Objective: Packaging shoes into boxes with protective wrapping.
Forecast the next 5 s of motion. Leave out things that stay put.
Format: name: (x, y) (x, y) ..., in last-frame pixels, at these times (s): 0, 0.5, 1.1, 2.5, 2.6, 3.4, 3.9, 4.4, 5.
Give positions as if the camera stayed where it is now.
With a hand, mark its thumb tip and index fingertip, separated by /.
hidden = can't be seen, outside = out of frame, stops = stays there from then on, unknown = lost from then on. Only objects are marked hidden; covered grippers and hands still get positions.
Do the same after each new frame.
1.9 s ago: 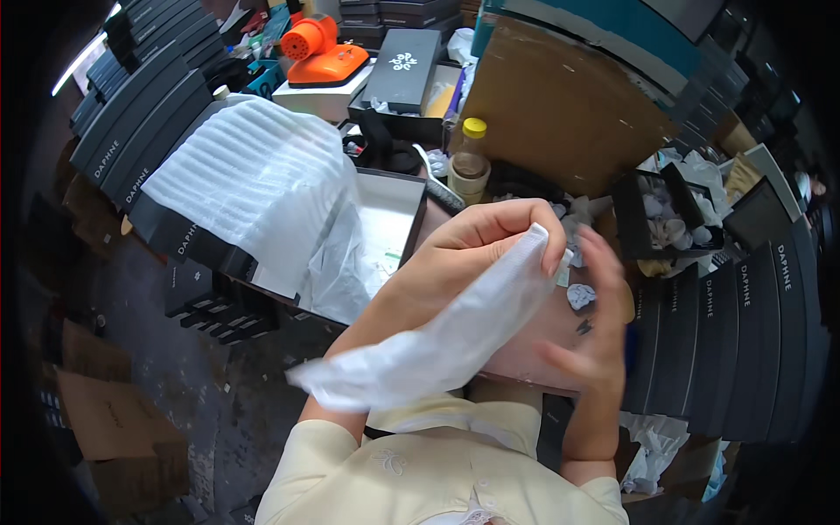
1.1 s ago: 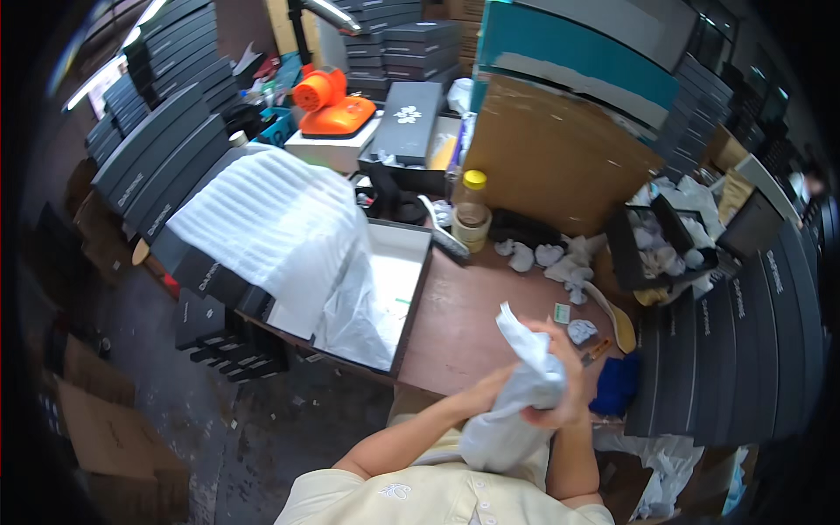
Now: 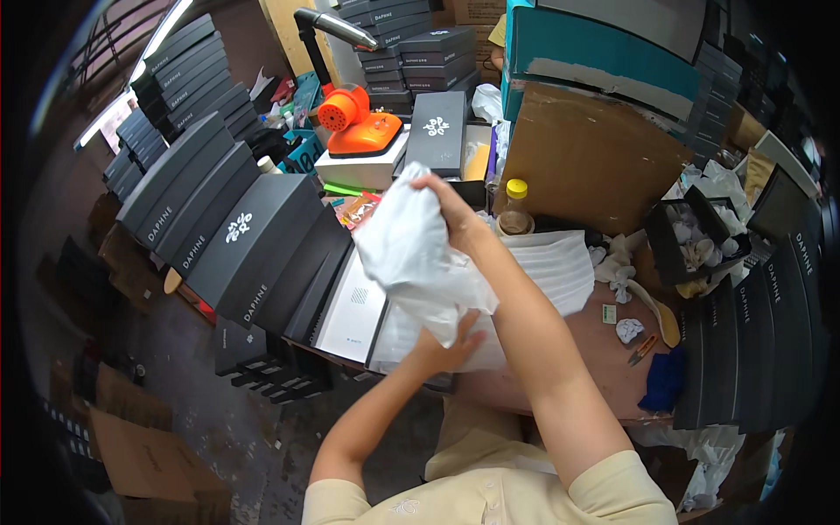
shoe in white fabric bag: (417, 252) (434, 316) hidden hidden hidden hidden hidden hidden hidden
white ribbed foam sheet: (518, 282) (495, 313) (432, 298) hidden hidden hidden hidden hidden hidden
dark gray shoebox base: (409, 354) (409, 354) (446, 299) (430, 315) (428, 317) (494, 324) hidden hidden hidden
dark gray shoebox lid with white logo: (354, 304) (354, 304) (354, 304) (431, 303) (431, 306) (454, 303) hidden hidden hidden
left hand: (473, 333)/(471, 308) (429, 344)/(430, 321) (413, 344)/(418, 324) (356, 289)/(373, 283) (368, 295)/(385, 292) (410, 289)/(437, 280) unknown
right hand: (414, 190)/(403, 211) (418, 270)/(435, 264) (420, 290)/(427, 253) (464, 294)/(466, 295) (458, 296)/(468, 295) (528, 312)/(537, 275) unknown

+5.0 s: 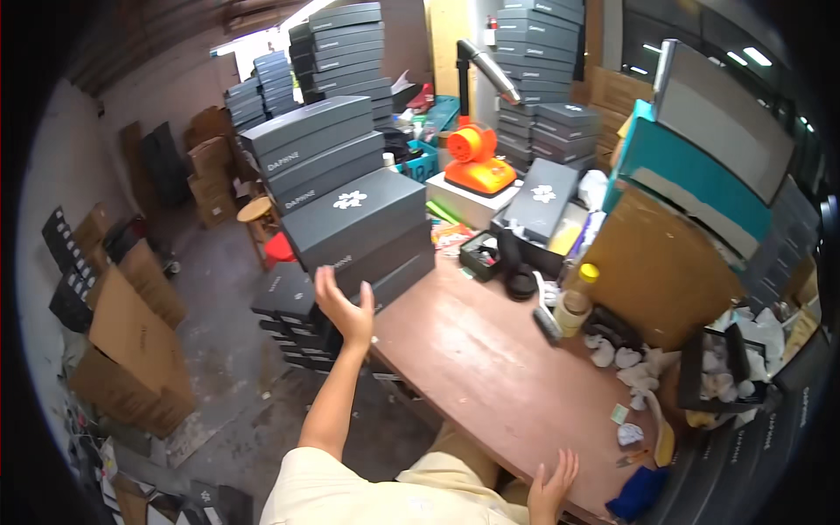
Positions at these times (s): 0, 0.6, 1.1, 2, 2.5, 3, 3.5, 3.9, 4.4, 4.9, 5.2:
dark gray shoebox base: (361, 243) (354, 243) (478, 372) (498, 409) (506, 405) (519, 388) (514, 397) (514, 395) (504, 406) (476, 343) (476, 343)
dark gray shoebox lid with white logo: (350, 206) (345, 208) (473, 344) (506, 400) (513, 397) (539, 369) (443, 322) stops
blue cloth: (639, 492) (639, 492) (639, 492) (481, 442) (655, 456) (642, 461) stops
shoe in white fabric bag: hidden hidden hidden hidden hidden hidden (526, 355) (526, 355) (524, 376) (530, 363) (535, 378)
white ribbed foam sheet: hidden hidden hidden hidden hidden hidden (510, 406) (555, 404) (557, 408) (489, 329) (489, 329)
left hand: (363, 287)/(332, 271) (318, 266)/(308, 270) (435, 426)/(424, 429) (448, 496)/(465, 487) (442, 399)/(448, 397) (476, 393)/(479, 373) (424, 362)/(429, 326) (533, 450)/(561, 428) (485, 419)/(486, 414) (498, 426)/(470, 353) (476, 384)/(472, 324)
right hand: (542, 470)/(559, 454) (518, 457)/(533, 441) (613, 471)/(632, 456) (504, 481)/(500, 467) (595, 479)/(613, 459) (518, 461)/(524, 440) (512, 424)/(527, 393) (513, 397)/(515, 377) (532, 375)/(544, 342) (528, 385)/(550, 369) (576, 424)/(604, 403)

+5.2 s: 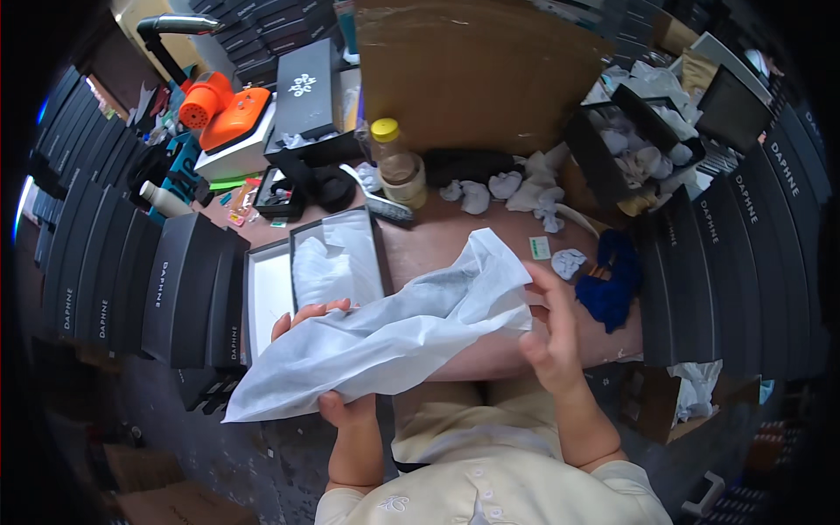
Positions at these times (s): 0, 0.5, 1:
shoe in white fabric bag: (387, 335) (459, 366) (452, 359)
left hand: (323, 397)/(280, 310) (325, 340)/(348, 298) (320, 350)/(335, 299)
right hand: (498, 329)/(517, 277) (543, 389)/(534, 363) (531, 394)/(521, 340)

